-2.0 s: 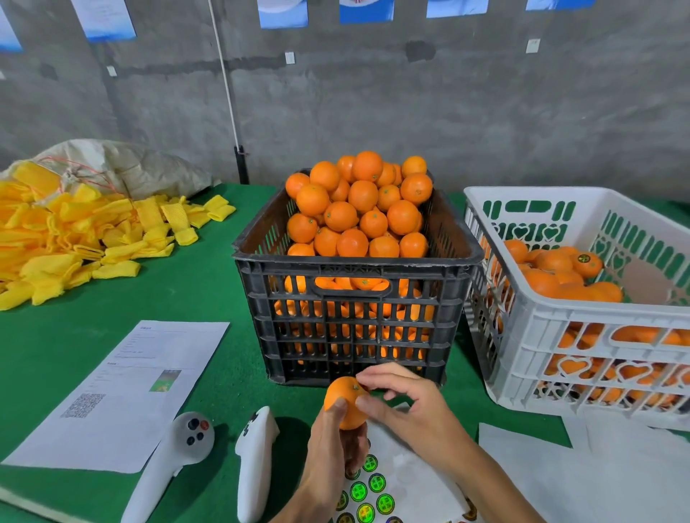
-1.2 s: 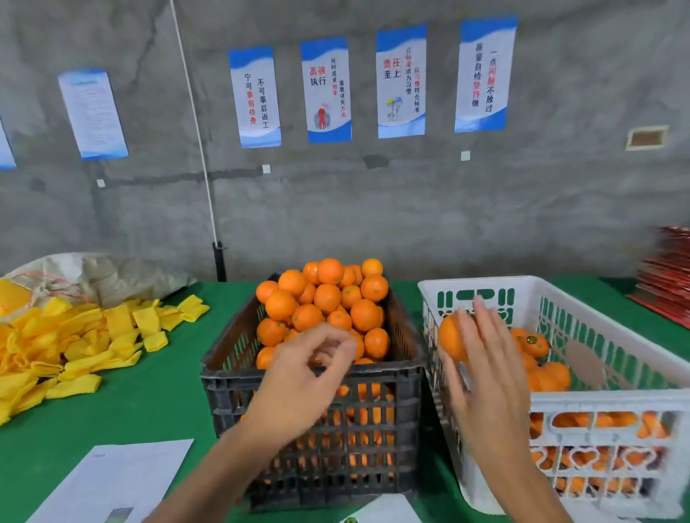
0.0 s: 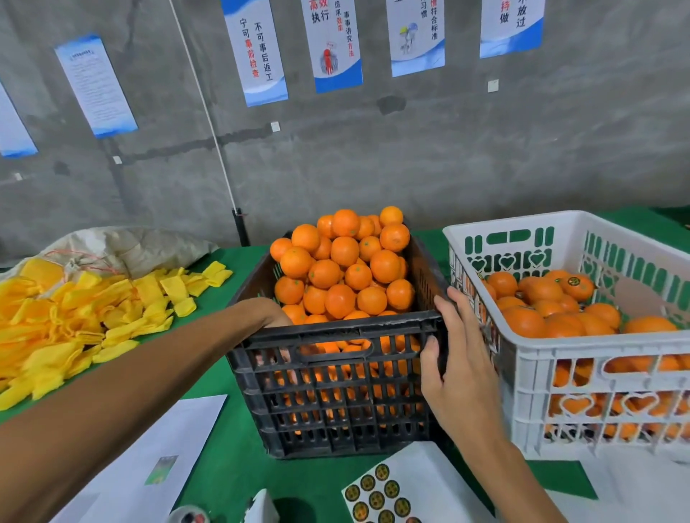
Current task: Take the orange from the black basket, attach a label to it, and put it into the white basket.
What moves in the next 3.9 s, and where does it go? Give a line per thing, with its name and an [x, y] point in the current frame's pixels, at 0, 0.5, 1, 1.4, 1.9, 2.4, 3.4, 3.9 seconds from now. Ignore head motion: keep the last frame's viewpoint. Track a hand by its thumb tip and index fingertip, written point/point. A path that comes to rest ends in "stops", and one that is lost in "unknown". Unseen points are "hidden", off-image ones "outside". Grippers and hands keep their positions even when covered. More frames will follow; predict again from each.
orange: hidden hidden [336, 302] [326, 337] [345, 478] [364, 497] [370, 507] [372, 509]
sheet of round stickers: [410, 493] [410, 493] [410, 493] [410, 493] outside outside outside outside
right hand: [433, 340]/[437, 299] [434, 341]/[439, 300] [436, 340]/[439, 298] [391, 409]/[375, 407] [410, 438]/[429, 444] [405, 500]/[395, 481] outside/[383, 513] [389, 476]/[395, 486]

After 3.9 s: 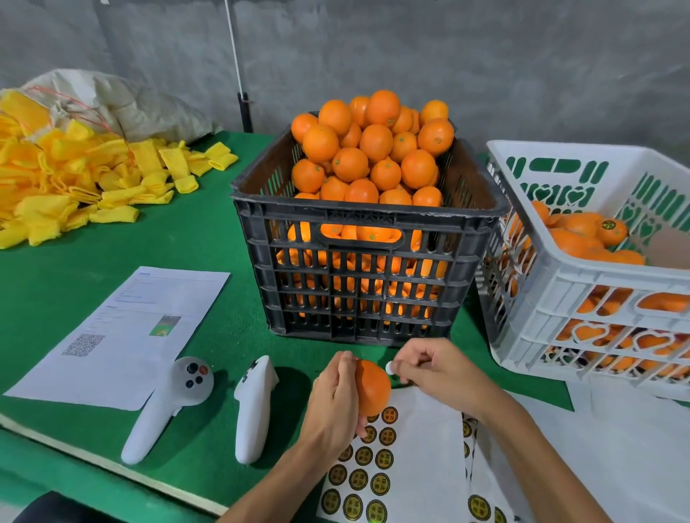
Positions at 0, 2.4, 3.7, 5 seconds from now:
orange: hidden [432, 201] [354, 355] [366, 369]
left hand: [346, 353]/[362, 376] [442, 224]/[437, 215] [338, 330]/[361, 356] [349, 345]/[368, 362]
right hand: [389, 364]/[393, 372] [461, 227]/[465, 204] [375, 375]/[387, 366] [395, 378]/[377, 371]

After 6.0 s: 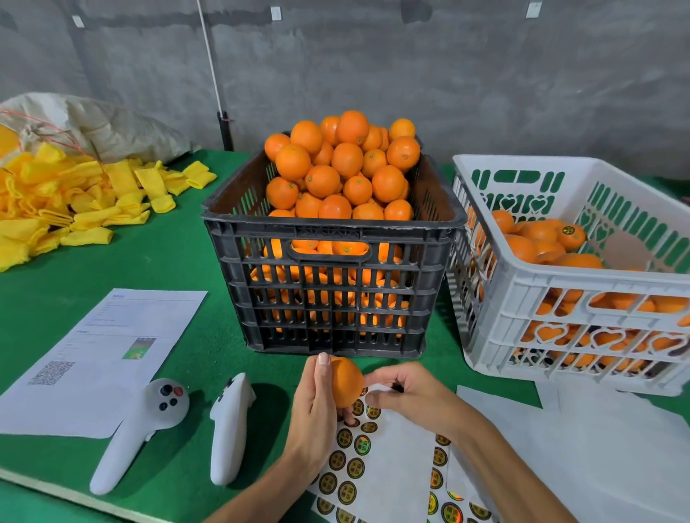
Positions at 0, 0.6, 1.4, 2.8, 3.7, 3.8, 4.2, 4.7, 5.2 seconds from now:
orange: [342, 382] [346, 383] [338, 377] [537, 255] stops
orange: [322, 180] [322, 180] [322, 180] [323, 179] [369, 172] [371, 172] [364, 292] [344, 356] [348, 359]
left hand: [324, 359]/[343, 373] [330, 360]/[352, 375] [322, 352]/[345, 366] [343, 223]/[363, 198] [389, 192]/[375, 148] [400, 186]/[374, 137] [381, 320]/[359, 257] [355, 355]/[342, 336] [360, 361]/[341, 334]
right hand: [365, 394]/[350, 380] [360, 377]/[355, 381] [353, 366]/[345, 349] [488, 265]/[485, 253] [488, 271]/[484, 262] [490, 272]/[485, 262] [446, 307]/[437, 296] [356, 439]/[358, 383] [363, 401]/[359, 395]

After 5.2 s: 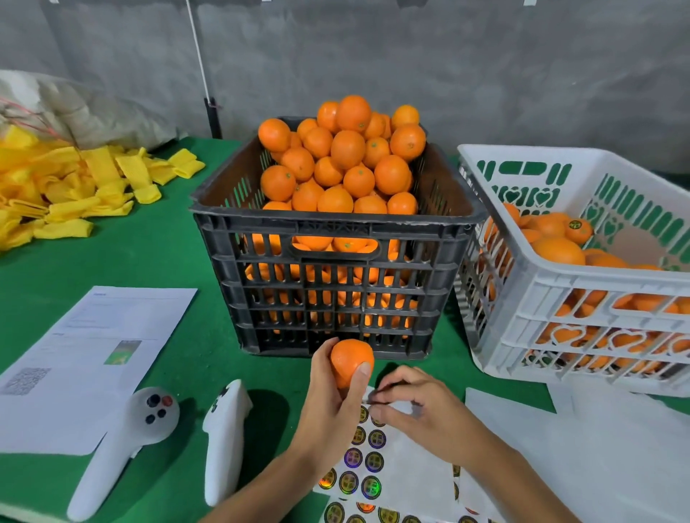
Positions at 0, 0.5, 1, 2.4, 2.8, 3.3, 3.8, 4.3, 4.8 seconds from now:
orange: [351, 362] [353, 364] [353, 364] [536, 212] [519, 216] stops
orange: hidden hidden hidden hidden hidden [340, 203] [352, 159] [332, 375] [329, 374]
sheet of round stickers: [390, 458] [392, 464] [386, 472] hidden hidden hidden [401, 413] [379, 478] [379, 474]
left hand: [367, 367]/[345, 337] [370, 371]/[347, 338] [372, 371]/[350, 339] [490, 189]/[510, 170] [325, 233]/[330, 219] [312, 220]/[330, 215] [367, 201]/[344, 115] [361, 381]/[338, 351] [358, 378]/[330, 346]
right hand: [369, 410]/[364, 402] [375, 400]/[366, 401] [385, 386]/[392, 404] [537, 236]/[578, 182] [497, 273]/[492, 247] [497, 270]/[493, 256] [432, 278]/[427, 240] [354, 406]/[350, 367] [345, 442]/[371, 370]

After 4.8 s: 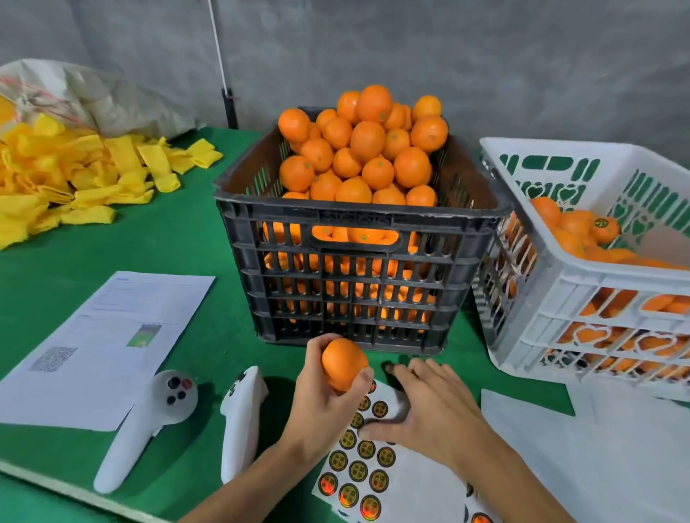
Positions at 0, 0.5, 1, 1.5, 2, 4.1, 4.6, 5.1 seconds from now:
orange: [345, 364] [351, 368] [351, 370] [354, 369] [358, 373] [607, 251] stops
sheet of round stickers: [392, 466] [399, 469] [390, 452] [389, 462] [393, 456] hidden [415, 410] [415, 410]
left hand: [374, 370]/[346, 338] [381, 382]/[350, 338] [383, 386]/[350, 338] [382, 383]/[357, 343] [386, 388]/[360, 346] unknown
right hand: [359, 432]/[385, 363] [382, 387]/[376, 373] [388, 394]/[379, 371] [394, 409]/[384, 386] [395, 387]/[387, 394] [506, 275]/[505, 269] [513, 276]/[509, 273] [517, 279]/[513, 278]

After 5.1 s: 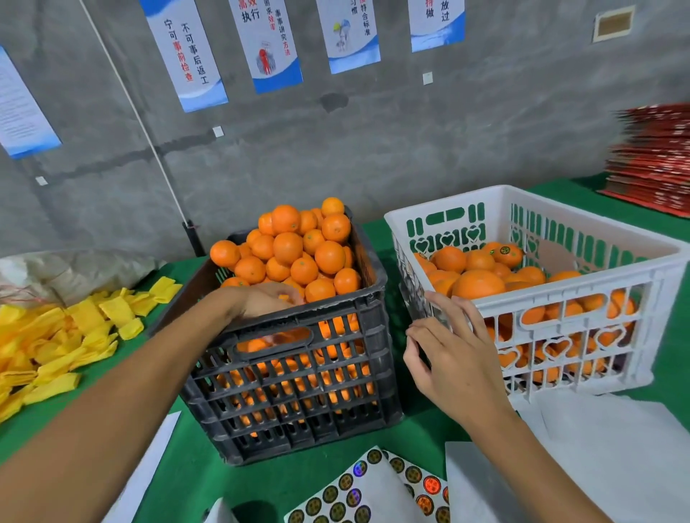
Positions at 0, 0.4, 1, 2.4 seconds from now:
orange: [289, 293] [277, 325] [311, 441] [325, 445]
sheet of round stickers: [361, 496] [361, 496] outside outside
left hand: [301, 318]/[298, 308] [307, 327]/[281, 291] [314, 429]/[315, 421] [328, 438]/[327, 419]
right hand: [416, 332]/[417, 331] [387, 377]/[382, 376] outside/[333, 478] [358, 450]/[348, 450]

